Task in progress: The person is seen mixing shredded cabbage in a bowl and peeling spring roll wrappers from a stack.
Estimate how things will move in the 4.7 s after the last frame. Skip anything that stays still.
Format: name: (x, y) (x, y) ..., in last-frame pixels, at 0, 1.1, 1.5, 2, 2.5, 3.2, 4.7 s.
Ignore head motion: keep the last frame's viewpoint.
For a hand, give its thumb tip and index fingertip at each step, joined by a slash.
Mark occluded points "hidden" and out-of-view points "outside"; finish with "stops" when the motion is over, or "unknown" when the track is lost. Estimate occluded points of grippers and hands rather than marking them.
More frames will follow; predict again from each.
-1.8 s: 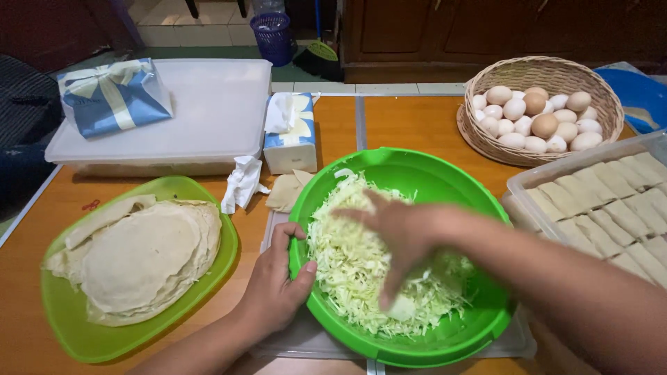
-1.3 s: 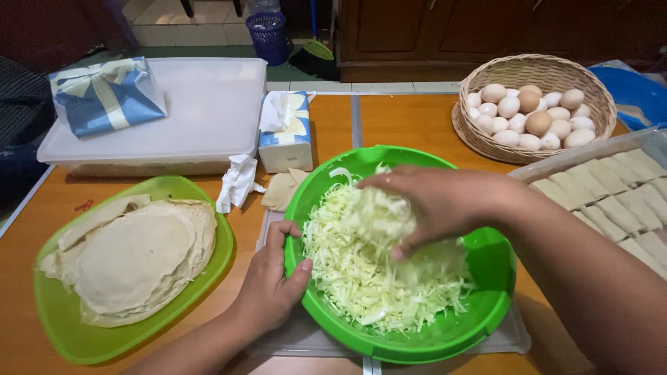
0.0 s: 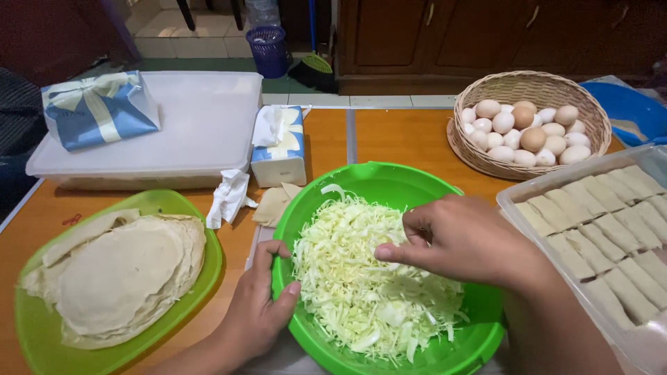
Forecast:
green plastic bowl: (388, 271) (386, 275) (387, 275) (386, 276) (388, 275) (385, 279) (391, 120)
shredded cabbage: (375, 276) (375, 276) (375, 276) (375, 276) (375, 276) (375, 276) (386, 123)
left hand: (296, 286)/(284, 255) (296, 288)/(284, 256) (295, 287)/(282, 256) (293, 289)/(281, 257) (292, 289)/(282, 257) (296, 286)/(272, 231) (337, 138)/(340, 138)
right hand: (377, 255)/(422, 250) (423, 246)/(376, 217) (410, 252)/(380, 208) (427, 236)/(384, 194) (400, 259)/(377, 211) (409, 223)/(395, 208) (517, 133)/(533, 97)

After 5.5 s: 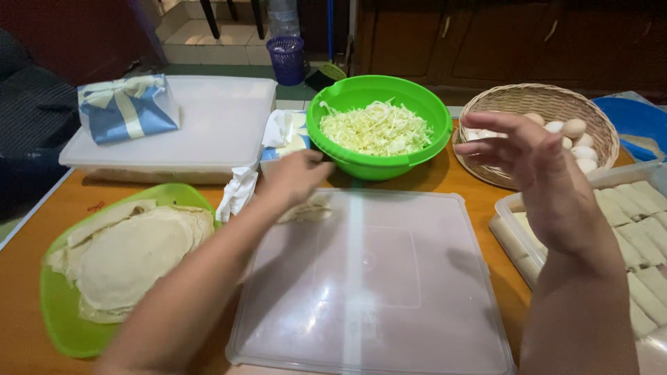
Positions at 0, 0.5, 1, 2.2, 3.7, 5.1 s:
large crumpled white tissue: (237, 192) (245, 195) (249, 203) (362, 187) (371, 198) (380, 193)
left hand: (329, 165)/(320, 167) (237, 195)/(221, 188) (231, 226)/(230, 209) (367, 188)/(375, 186) (376, 207)/(380, 198) (382, 220)/(393, 209)
right hand: (562, 138)/(471, 120) (525, 118)/(415, 126) (558, 125)/(440, 89) (507, 149)/(451, 94) (481, 160)/(433, 107) (490, 144)/(405, 129)

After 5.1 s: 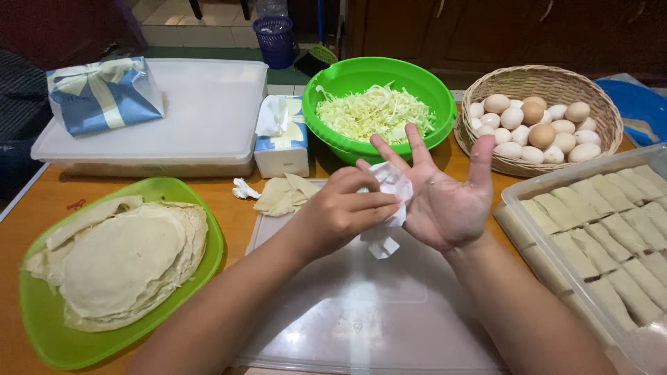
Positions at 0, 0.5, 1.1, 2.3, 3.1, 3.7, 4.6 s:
large crumpled white tissue: (389, 201) (398, 200) (419, 227) (391, 211) (342, 161) (352, 171) (356, 166)
left hand: (382, 221)/(394, 210) (389, 219)/(398, 200) (401, 242)/(420, 230) (378, 205)/(389, 194) (336, 158)/(341, 137) (342, 162)/(347, 146) (351, 170)/(354, 153)
right hand: (503, 141)/(406, 122) (460, 155)/(364, 156) (445, 156)/(353, 162) (440, 175)/(356, 168) (392, 226)/(388, 215) (385, 210)/(380, 202) (489, 125)/(398, 116)

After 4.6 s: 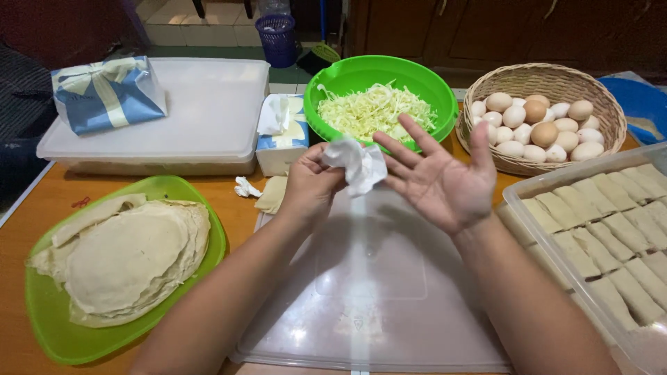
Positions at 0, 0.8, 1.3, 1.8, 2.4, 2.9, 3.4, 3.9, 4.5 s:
large crumpled white tissue: (355, 165) (399, 200) (403, 197) (401, 191) (369, 175) (370, 180) (361, 181) (233, 167) (215, 180)
left hand: (351, 169)/(354, 152) (381, 210)/(396, 185) (388, 227)/(410, 207) (384, 221)/(407, 205) (357, 171)/(366, 163) (357, 170)/(369, 169) (353, 190)/(353, 175) (213, 186)/(213, 180) (90, 219)/(92, 196)
right hand: (489, 121)/(397, 114) (449, 144)/(367, 140) (472, 143)/(391, 134) (447, 140)/(397, 126) (387, 164)/(372, 149) (377, 174)/(373, 163) (366, 183)/(357, 174) (348, 205)/(346, 190) (327, 247)/(319, 232)

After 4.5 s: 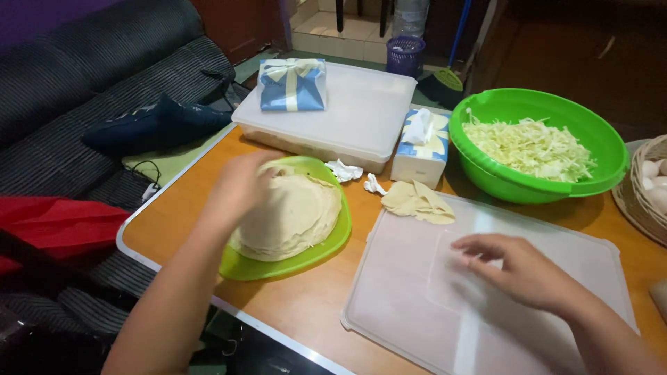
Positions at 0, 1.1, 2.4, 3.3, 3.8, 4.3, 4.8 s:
lime green plate with stack of wrappers: (283, 219) (270, 225) (499, 353) (501, 363) stops
thin round spring roll wrapper: (286, 214) (269, 217) (499, 342) (495, 344) (496, 345) (499, 338) (499, 335)
left hand: (271, 172)/(276, 155) (194, 226)/(193, 235) outside/(451, 373) outside outside (461, 370)/(458, 360) outside/(464, 352)
right hand: (463, 263)/(452, 246) (343, 217)/(345, 222) outside outside outside outside/(498, 372) outside

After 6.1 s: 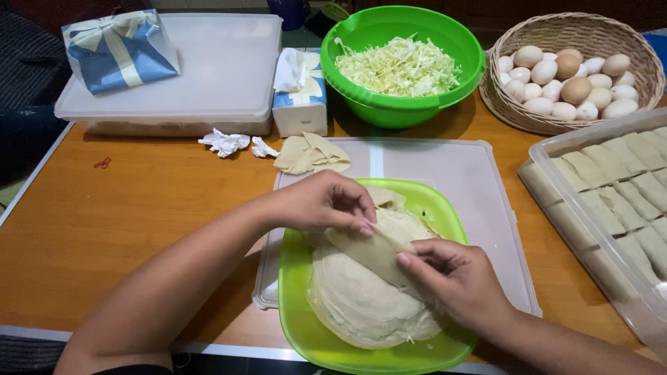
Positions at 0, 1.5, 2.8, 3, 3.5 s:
thin round spring roll wrapper: (380, 245) (439, 213) (499, 167) (508, 152) (468, 173)
left hand: (366, 233)/(372, 226) (471, 170)/(473, 164) (505, 128)/(501, 121) (498, 122)/(496, 116) (463, 141)/(458, 131)
right hand: (406, 265)/(400, 258) (491, 212)/(480, 211) (544, 145)/(540, 144) (543, 140)/(538, 139) (480, 137)/(483, 141)

